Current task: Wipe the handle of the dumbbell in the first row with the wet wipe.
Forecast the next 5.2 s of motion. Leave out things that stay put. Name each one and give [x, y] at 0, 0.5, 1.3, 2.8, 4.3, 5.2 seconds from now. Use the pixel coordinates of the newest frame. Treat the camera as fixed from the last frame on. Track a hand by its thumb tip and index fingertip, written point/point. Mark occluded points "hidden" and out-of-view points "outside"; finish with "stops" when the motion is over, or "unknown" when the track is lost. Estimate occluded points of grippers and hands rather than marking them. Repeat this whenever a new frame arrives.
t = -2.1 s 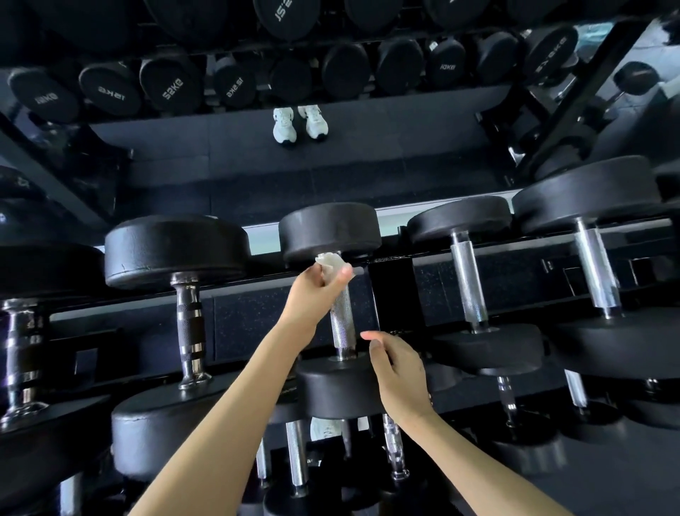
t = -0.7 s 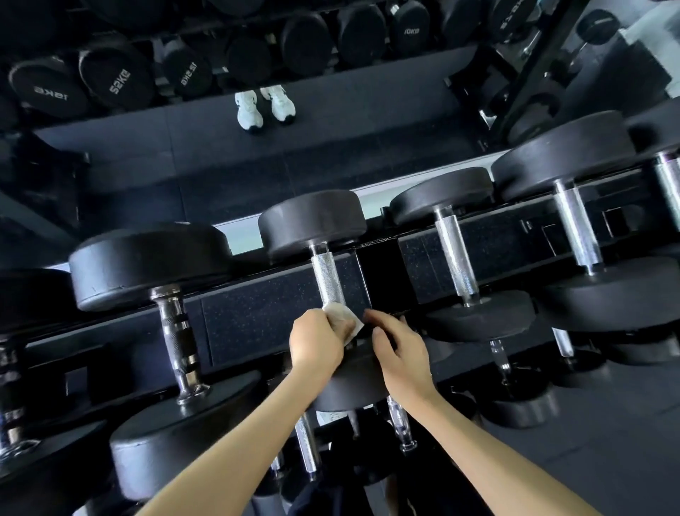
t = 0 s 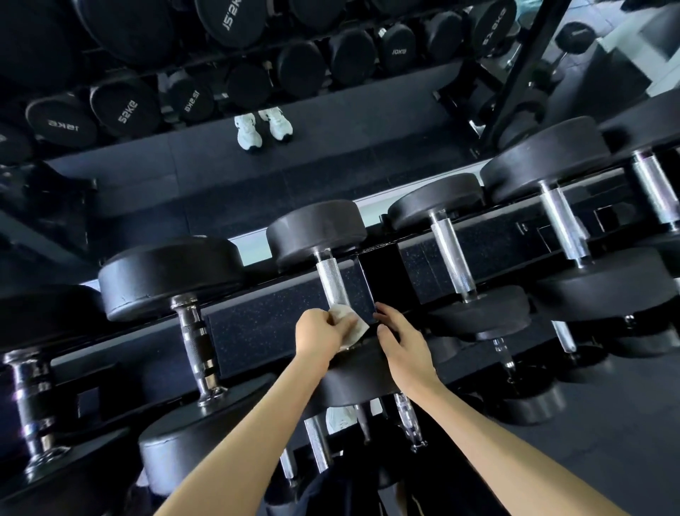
white wet wipe: [348, 323] [330, 268] [336, 312] [443, 240] [462, 283] [461, 269]
left hand: [353, 313]/[338, 335] [329, 254]/[326, 264] [339, 318]/[332, 338] [435, 166]/[412, 161] [462, 172]/[454, 174] [453, 174]/[450, 173]
right hand: [379, 327]/[373, 303] [381, 326]/[375, 301] [386, 324]/[385, 303] [448, 239]/[446, 232] [454, 281]/[487, 284] [457, 268]/[457, 276]

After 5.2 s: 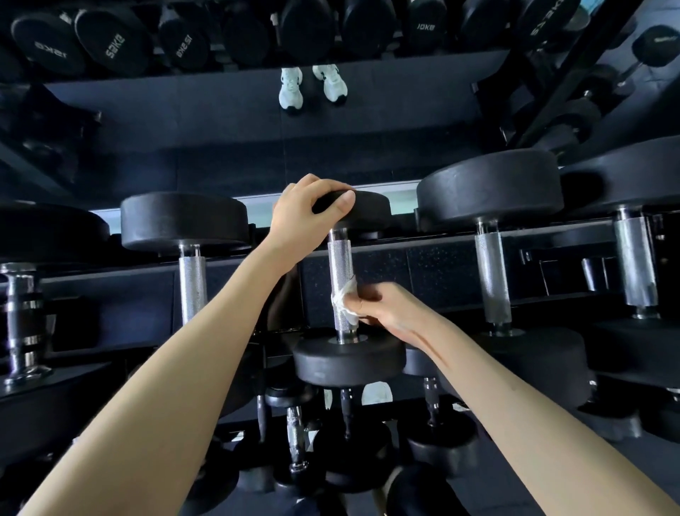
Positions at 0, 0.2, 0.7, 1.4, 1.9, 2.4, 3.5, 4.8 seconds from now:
white wet wipe: [344, 304] [348, 322] [349, 321] [343, 234] [338, 280] [345, 283] [348, 255] [342, 257]
left hand: [348, 191]/[354, 188] [349, 192]/[355, 189] [349, 192]/[356, 191] [350, 191]/[353, 188] [320, 190]/[319, 184] [342, 269]/[351, 298] [339, 247]/[339, 257] [350, 254]/[342, 269]
right hand: [339, 302]/[338, 311] [343, 332]/[372, 337] [342, 322]/[342, 320] [336, 230]/[332, 246] [325, 273]/[343, 297] [382, 270]/[351, 287] [373, 301]/[358, 317] [391, 328]/[386, 306]

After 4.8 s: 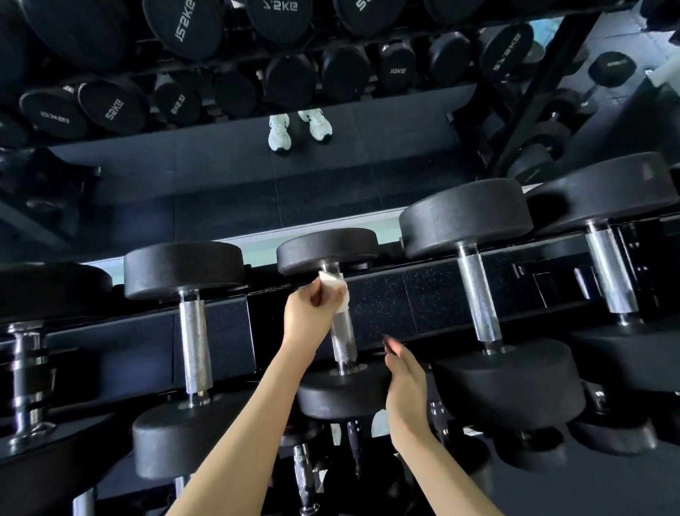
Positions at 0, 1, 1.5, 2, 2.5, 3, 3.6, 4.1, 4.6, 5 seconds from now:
white wet wipe: [335, 289] [340, 356] [344, 338] [339, 312] [346, 317] [549, 269] [464, 263] [467, 259] [470, 264] [491, 324]
left hand: [341, 285]/[335, 300] [349, 357]/[349, 352] [353, 323]/[347, 326] [346, 302]/[340, 298] [359, 301]/[357, 306] [456, 262]/[434, 247] [464, 189]/[441, 179] [494, 188]/[477, 174] [490, 185]/[478, 174] [485, 185]/[477, 174]
right hand: [388, 355]/[381, 333] [388, 357]/[382, 330] [388, 357]/[386, 331] [389, 357]/[388, 331] [346, 325]/[359, 314] [546, 277]/[561, 285] [464, 258]/[464, 266] [463, 250]/[468, 261] [458, 255]/[463, 253] [468, 323]/[508, 323]

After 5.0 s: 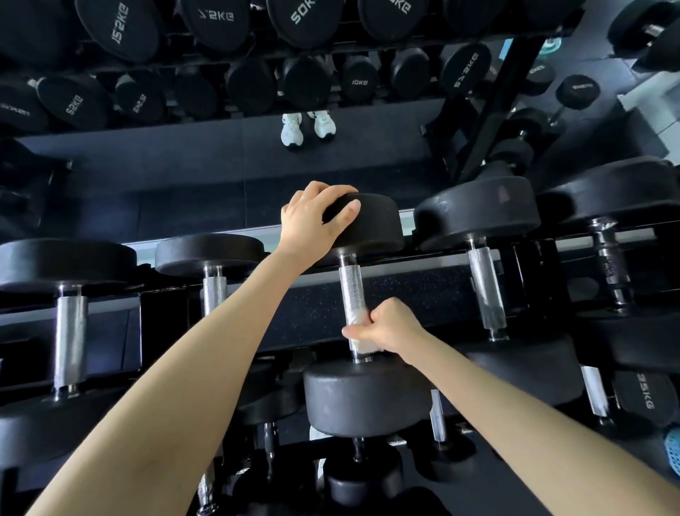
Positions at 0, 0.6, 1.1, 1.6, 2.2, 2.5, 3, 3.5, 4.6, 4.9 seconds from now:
white wet wipe: [362, 334] [363, 345] [352, 293] [350, 281] [354, 320] [352, 327] [355, 306] [352, 274] [358, 336] [359, 338]
left hand: [352, 199]/[353, 188] [356, 197]/[354, 189] [352, 198]/[352, 190] [355, 197]/[354, 190] [304, 222]/[309, 217] [334, 320]/[338, 337] [355, 286]/[355, 313] [350, 256]/[353, 281] [357, 311]/[356, 327] [366, 322]/[348, 335]
right hand: [344, 331]/[375, 333] [351, 353]/[368, 351] [333, 287]/[345, 292] [335, 281]/[345, 285] [341, 309]/[350, 323] [365, 298]/[356, 310] [399, 323]/[391, 349] [398, 324]/[384, 346] [404, 326]/[390, 349] [405, 326]/[384, 340]

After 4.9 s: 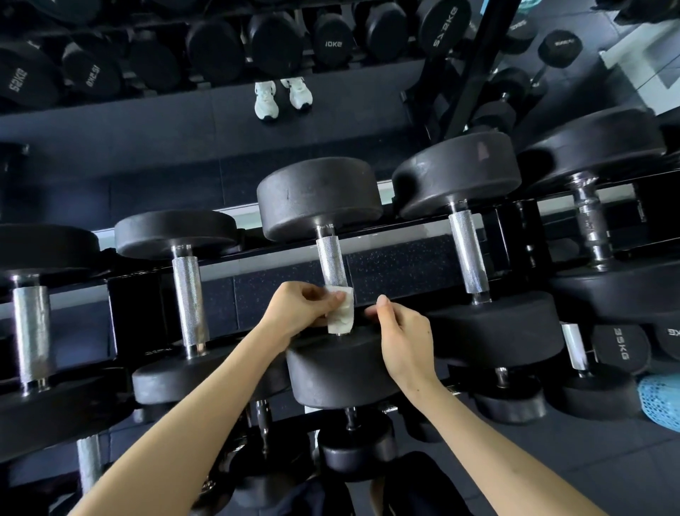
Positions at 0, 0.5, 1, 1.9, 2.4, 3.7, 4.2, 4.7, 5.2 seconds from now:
white wet wipe: [340, 310] [341, 319] [324, 256] [329, 252] [325, 236] [359, 285] [507, 255] [463, 250] [470, 225]
left hand: [346, 293]/[329, 307] [349, 306]/[336, 313] [325, 236]/[321, 253] [334, 228]/[334, 247] [334, 226]/[328, 253] [372, 306]/[358, 308] [449, 229]/[435, 202] [467, 153]/[432, 137] [467, 149]/[428, 138]
right hand: [385, 294]/[365, 310] [386, 294]/[365, 310] [384, 297]/[365, 311] [381, 302]/[363, 317] [381, 303]/[374, 325] [357, 297]/[362, 297] [511, 231]/[506, 242] [465, 234]/[472, 234] [464, 209]/[465, 207]

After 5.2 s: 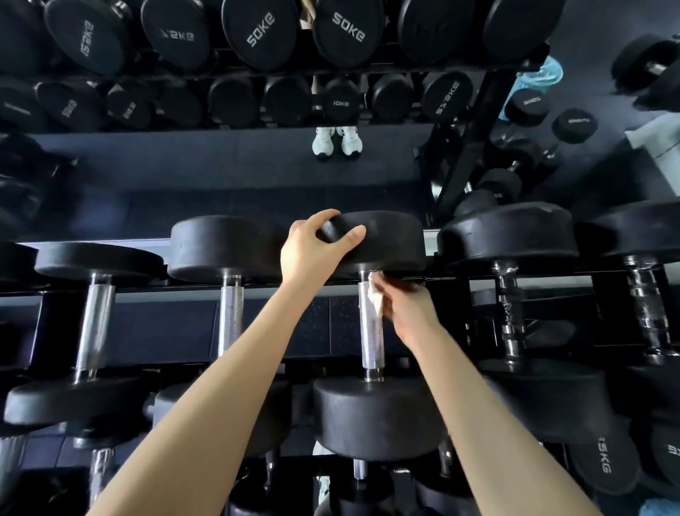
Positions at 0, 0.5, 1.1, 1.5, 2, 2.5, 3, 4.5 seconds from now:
white wet wipe: [375, 296] [366, 297] [376, 364] [365, 317] [368, 290] [371, 289] [371, 311] [371, 307]
left hand: [360, 224]/[337, 207] [364, 224]/[345, 213] [363, 224]/[348, 216] [365, 225]/[350, 218] [364, 224]/[350, 217] [364, 223]/[349, 215] [367, 222]/[348, 212] [377, 291]/[372, 303]
right hand: [371, 279]/[372, 277] [358, 280]/[369, 292] [365, 366]/[388, 370] [359, 304]/[380, 325] [364, 275]/[366, 278] [376, 270]/[354, 283] [363, 321]/[359, 317] [408, 341]/[391, 365]

